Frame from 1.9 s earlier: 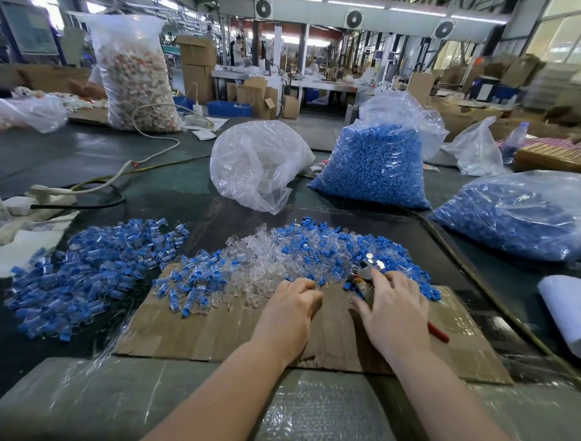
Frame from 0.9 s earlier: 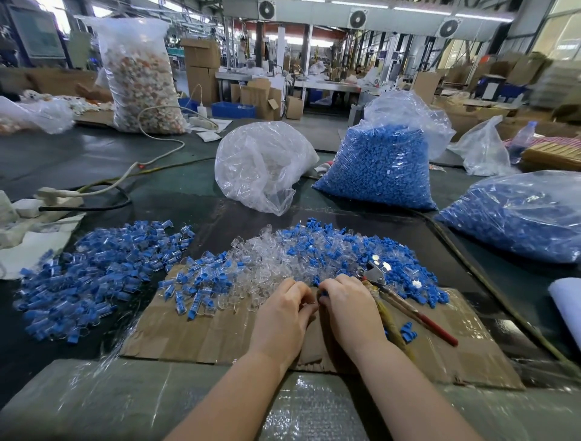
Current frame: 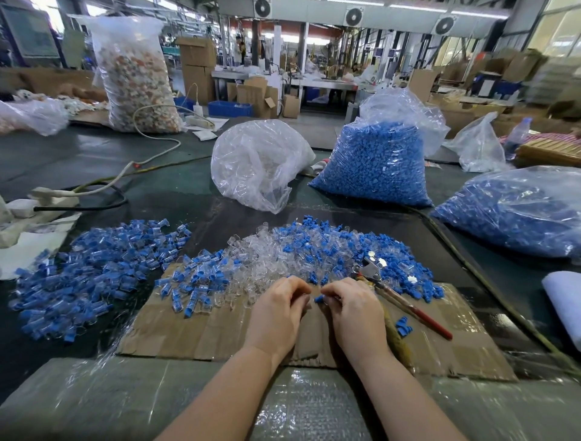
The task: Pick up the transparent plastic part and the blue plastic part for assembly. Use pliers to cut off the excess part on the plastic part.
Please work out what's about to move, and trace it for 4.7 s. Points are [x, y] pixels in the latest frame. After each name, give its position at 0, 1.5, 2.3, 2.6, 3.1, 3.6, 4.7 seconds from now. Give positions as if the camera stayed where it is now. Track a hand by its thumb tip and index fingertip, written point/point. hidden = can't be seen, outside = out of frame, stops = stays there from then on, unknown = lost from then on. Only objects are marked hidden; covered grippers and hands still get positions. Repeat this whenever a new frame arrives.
red-handled cutting pliers: [386, 298] [386, 298] [386, 298] [373, 288] [373, 283] [333, 297] [329, 298]
small blue plastic part: [319, 299] [312, 299] [311, 298] [309, 293] hidden hidden hidden
left hand: [307, 290]/[312, 288] [307, 291]/[314, 292] [309, 295]/[311, 293] [306, 291]/[307, 289] [307, 282]/[307, 280] [292, 265]/[294, 264] [290, 274]/[293, 272]
right hand: [328, 292]/[321, 290] [307, 306]/[316, 307] [312, 305]/[313, 285] [362, 290]/[389, 288] [369, 288]/[386, 286] [333, 316]/[331, 316] [327, 313]/[329, 315]

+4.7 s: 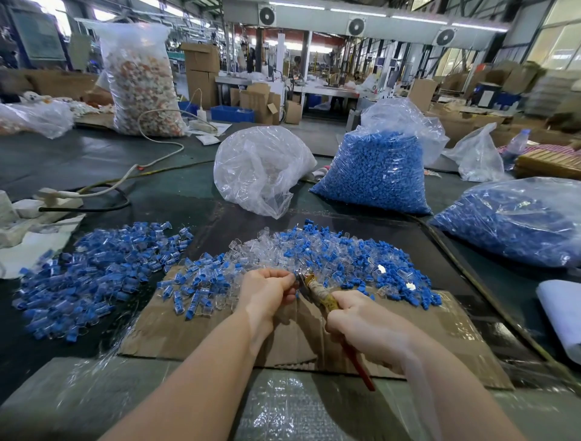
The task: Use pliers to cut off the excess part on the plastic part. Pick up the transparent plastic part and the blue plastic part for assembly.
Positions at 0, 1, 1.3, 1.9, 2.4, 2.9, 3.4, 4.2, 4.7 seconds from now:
red-handled cutting pliers: [329, 303] [348, 292] [361, 297] [360, 287] [385, 300] stops
left hand: [290, 279]/[293, 277] [225, 252]/[228, 249] [215, 261]/[215, 252] [335, 307]/[342, 299] [310, 293]/[314, 283] [311, 294]/[313, 279] [314, 294]/[316, 285] [302, 293]/[309, 284] [306, 297]/[311, 295]
right hand: [327, 318]/[329, 320] [345, 305]/[346, 299] [354, 299]/[367, 286] [346, 287]/[361, 264] [332, 284]/[318, 280] [331, 287]/[321, 280] [324, 287]/[317, 282] [328, 299]/[321, 294] [315, 307]/[319, 311]

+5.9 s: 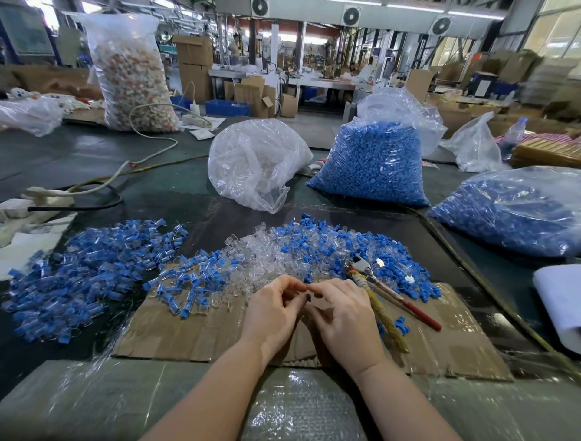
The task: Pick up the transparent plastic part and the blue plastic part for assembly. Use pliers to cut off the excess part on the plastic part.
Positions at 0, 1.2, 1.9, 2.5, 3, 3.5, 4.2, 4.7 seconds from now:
red-handled cutting pliers: [381, 294] [327, 292] [327, 292] [325, 295] [353, 284] [373, 286] [382, 290] [382, 290]
small blue plastic part: [309, 293] [291, 264] [291, 265] hidden hidden hidden hidden hidden
left hand: [306, 293]/[311, 291] [286, 264]/[290, 261] [285, 263]/[289, 260] [284, 263]/[288, 261] [203, 256]/[209, 249] [300, 281]/[304, 271] [305, 289]/[308, 278] [301, 291]/[303, 283]
right hand: [306, 303]/[307, 287] [326, 312]/[320, 310] [331, 319]/[323, 311] [305, 305]/[307, 305] [344, 297]/[356, 266] [354, 284]/[377, 265] [309, 279]/[312, 247] [313, 287]/[303, 276]

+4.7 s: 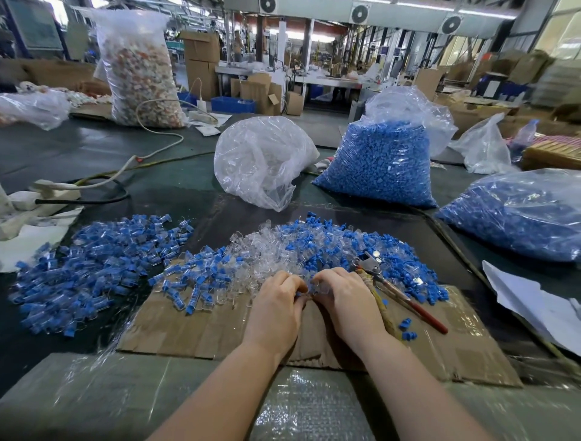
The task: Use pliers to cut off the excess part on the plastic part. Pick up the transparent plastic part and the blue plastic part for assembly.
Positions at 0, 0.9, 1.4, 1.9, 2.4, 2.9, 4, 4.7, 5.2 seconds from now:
left hand: [306, 289]/[309, 282] [301, 286]/[308, 274] [305, 288]/[310, 276] [305, 286]/[307, 276] [303, 287]/[306, 274] [302, 286]/[307, 273] [308, 292]/[312, 283] [305, 292]/[313, 292] [306, 293]/[313, 293]
right hand: [318, 287]/[309, 274] [337, 286]/[322, 265] [333, 284]/[319, 270] [341, 288]/[331, 288] [310, 286]/[315, 288] [318, 282]/[324, 286] [324, 293]/[320, 291] [313, 301]/[319, 308] [312, 306]/[323, 317]

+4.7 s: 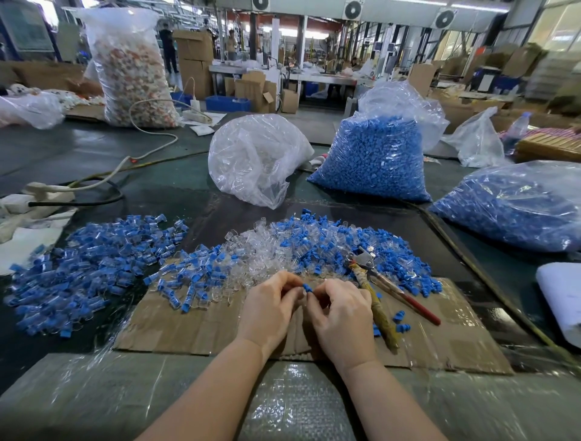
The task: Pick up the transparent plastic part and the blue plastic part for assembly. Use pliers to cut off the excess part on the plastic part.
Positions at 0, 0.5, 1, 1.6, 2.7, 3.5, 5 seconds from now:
red-handled cutting pliers: [379, 286] [379, 286] [379, 286] [379, 286] [379, 286] [379, 286] [328, 285]
small blue plastic part: [307, 288] [306, 295] [305, 293] [304, 294] [306, 293] [307, 293] [290, 259]
left hand: [300, 288]/[307, 287] [301, 288]/[307, 288] [300, 286]/[307, 286] [300, 288]/[305, 287] [304, 290]/[305, 288] [304, 290]/[306, 288] [284, 256]/[283, 256]
right hand: [308, 296]/[314, 303] [307, 302]/[318, 312] [300, 299]/[303, 286] [303, 301]/[308, 301] [302, 300]/[304, 294] [295, 297]/[302, 291] [329, 307]/[328, 302]

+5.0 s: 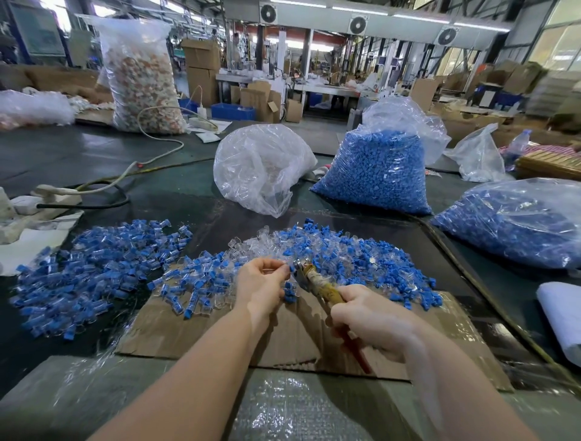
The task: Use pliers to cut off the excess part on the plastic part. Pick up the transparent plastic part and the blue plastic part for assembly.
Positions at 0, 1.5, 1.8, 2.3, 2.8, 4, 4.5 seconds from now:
red-handled cutting pliers: [331, 296] [339, 291] [364, 289] [383, 292] [380, 289] [399, 295] [399, 295]
small blue plastic part: [292, 268] [256, 261] hidden hidden hidden hidden hidden
left hand: [287, 265]/[286, 265] [251, 254]/[255, 254] [236, 263]/[236, 252] [352, 316]/[357, 300] [341, 302]/[344, 291] [329, 291]/[336, 285] [316, 294]/[322, 290]
right hand: [331, 317]/[330, 313] [334, 315]/[331, 291] [353, 301]/[363, 275] [372, 293]/[381, 265] [369, 291]/[379, 265] [350, 281]/[349, 281] [333, 289]/[332, 289]

